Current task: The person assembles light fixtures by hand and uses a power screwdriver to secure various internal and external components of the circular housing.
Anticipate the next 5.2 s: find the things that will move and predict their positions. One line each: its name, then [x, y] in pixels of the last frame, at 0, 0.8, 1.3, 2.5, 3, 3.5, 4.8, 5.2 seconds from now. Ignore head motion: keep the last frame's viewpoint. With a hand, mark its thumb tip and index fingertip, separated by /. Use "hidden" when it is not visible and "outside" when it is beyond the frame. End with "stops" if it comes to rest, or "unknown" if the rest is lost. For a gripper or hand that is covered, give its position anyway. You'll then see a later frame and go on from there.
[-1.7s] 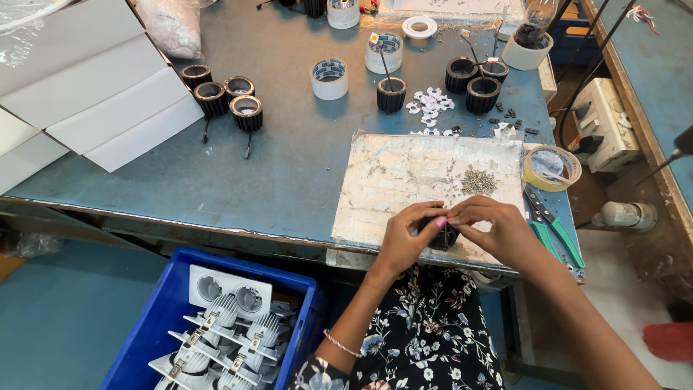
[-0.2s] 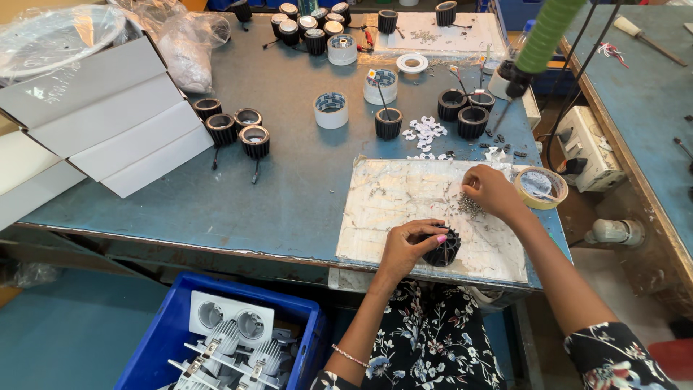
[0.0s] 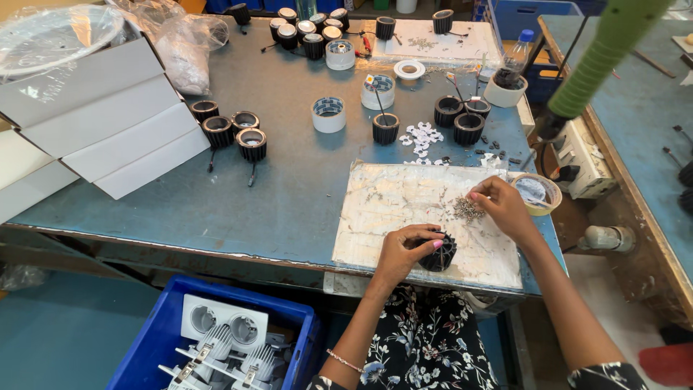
green power screwdriver: [593, 60] outside [581, 27] [638, 81] hidden hidden [577, 95] [551, 128]
right hand: [472, 196]/[475, 193] [586, 181]/[585, 177] [490, 157]/[488, 154] [503, 199]/[504, 196] [506, 220]/[513, 216] [481, 206]/[486, 201] [607, 55]/[604, 52] [607, 119]/[546, 116]

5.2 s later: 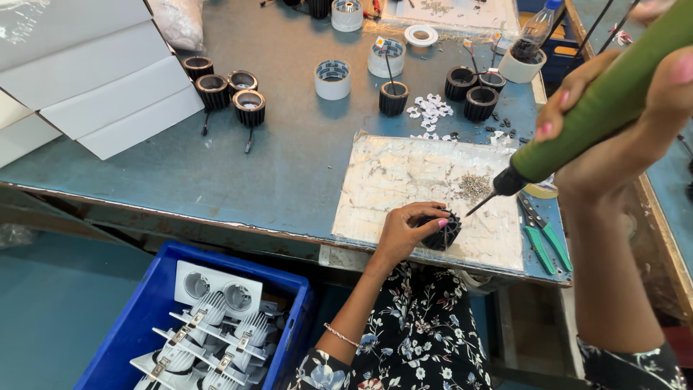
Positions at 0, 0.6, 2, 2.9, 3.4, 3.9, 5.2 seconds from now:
green power screwdriver: [612, 97] [554, 96] [553, 89] [542, 87] [553, 87] [678, 108] outside
left hand: [442, 223]/[445, 216] [442, 223]/[445, 217] [447, 244]/[448, 218] [446, 243]/[448, 218] [446, 243]/[449, 218] [437, 229]/[444, 208] [434, 161]/[437, 159]
right hand: [676, 92]/[593, 87] [565, 86]/[541, 85] [567, 90]/[523, 104] [544, 88]/[523, 97] [557, 94]/[521, 109] outside/[636, 105] outside/[668, 149]

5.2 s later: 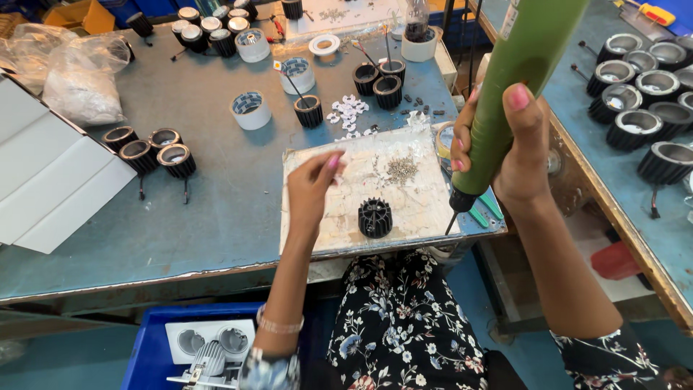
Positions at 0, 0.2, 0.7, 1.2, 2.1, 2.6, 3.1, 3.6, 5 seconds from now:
green power screwdriver: [511, 81] [517, 91] [524, 144] [524, 142] [521, 142] [490, 124] [403, 104] [400, 115] [364, 121]
left hand: [337, 162]/[343, 158] [348, 240]/[351, 250] [427, 297]/[427, 289] [425, 293]/[422, 286] [422, 291]/[420, 285] [380, 240]/[341, 210] [383, 232]/[356, 200] [380, 232]/[359, 200] [383, 233]/[350, 203]
right hand: [523, 92]/[477, 106] [535, 106]/[477, 118] [542, 180]/[463, 168] [546, 180]/[463, 170] [566, 183]/[470, 176] [550, 112]/[479, 121] [429, 96]/[392, 96] [408, 92]/[391, 107] [345, 105]/[350, 113]

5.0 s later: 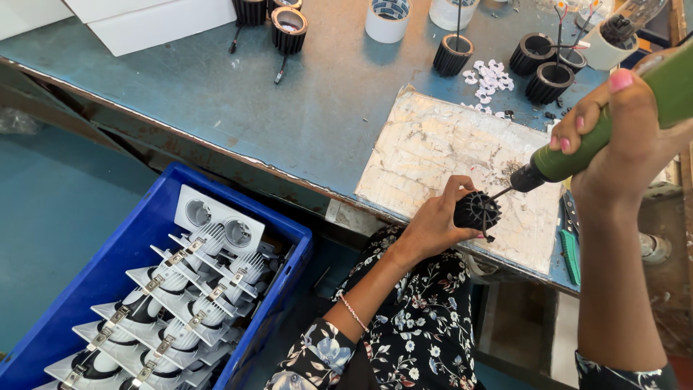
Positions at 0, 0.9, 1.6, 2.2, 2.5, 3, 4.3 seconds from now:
green power screwdriver: [628, 119] [625, 119] [639, 144] [633, 147] [627, 150] [632, 145] [658, 122]
right hand: [624, 86]/[610, 98] [619, 89]/[605, 107] [685, 106]/[646, 150] [676, 105]/[635, 152] [673, 103]/[633, 145] [646, 107]/[622, 134] outside/[630, 130]

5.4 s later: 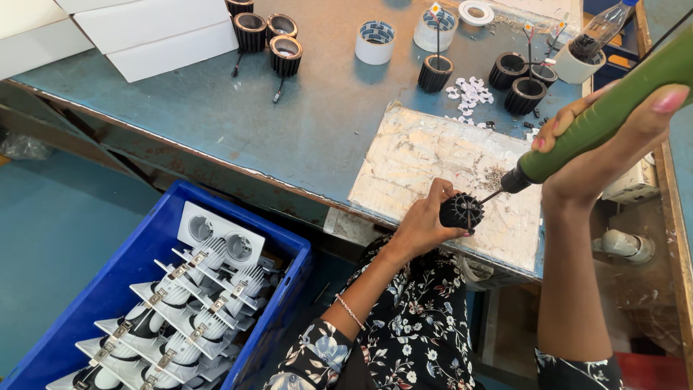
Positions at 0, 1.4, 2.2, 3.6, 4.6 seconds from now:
black finned light housing with wire: [460, 212] [464, 211] [469, 219] stops
green power screwdriver: [617, 108] [628, 97] outside [632, 152] [605, 155]
left hand: [469, 236]/[449, 190] [469, 233]/[452, 192] [468, 230]/[464, 196] [470, 249]/[472, 204] [473, 246]/[474, 203]
right hand: [665, 124]/[586, 121] [673, 109]/[590, 113] outside outside/[617, 148] [616, 140]/[594, 145]

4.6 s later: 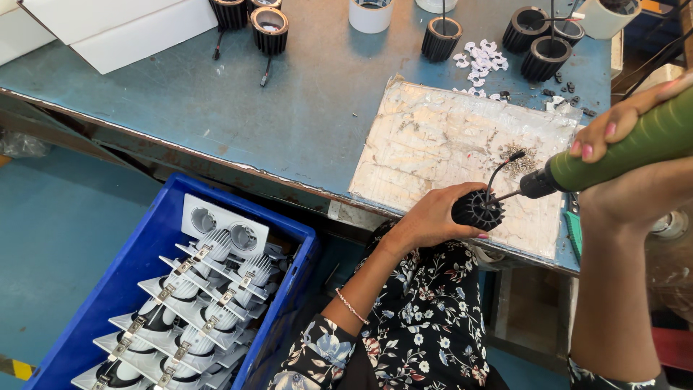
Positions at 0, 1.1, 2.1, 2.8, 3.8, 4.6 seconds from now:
green power screwdriver: [644, 139] [660, 123] outside outside outside outside
left hand: [483, 237]/[484, 189] [479, 221]/[478, 193] [483, 166]/[488, 158] [521, 166]/[522, 159] [484, 238]/[469, 216] [487, 235]/[469, 208]
right hand: [660, 121]/[630, 125] [652, 86]/[650, 105] outside outside outside outside

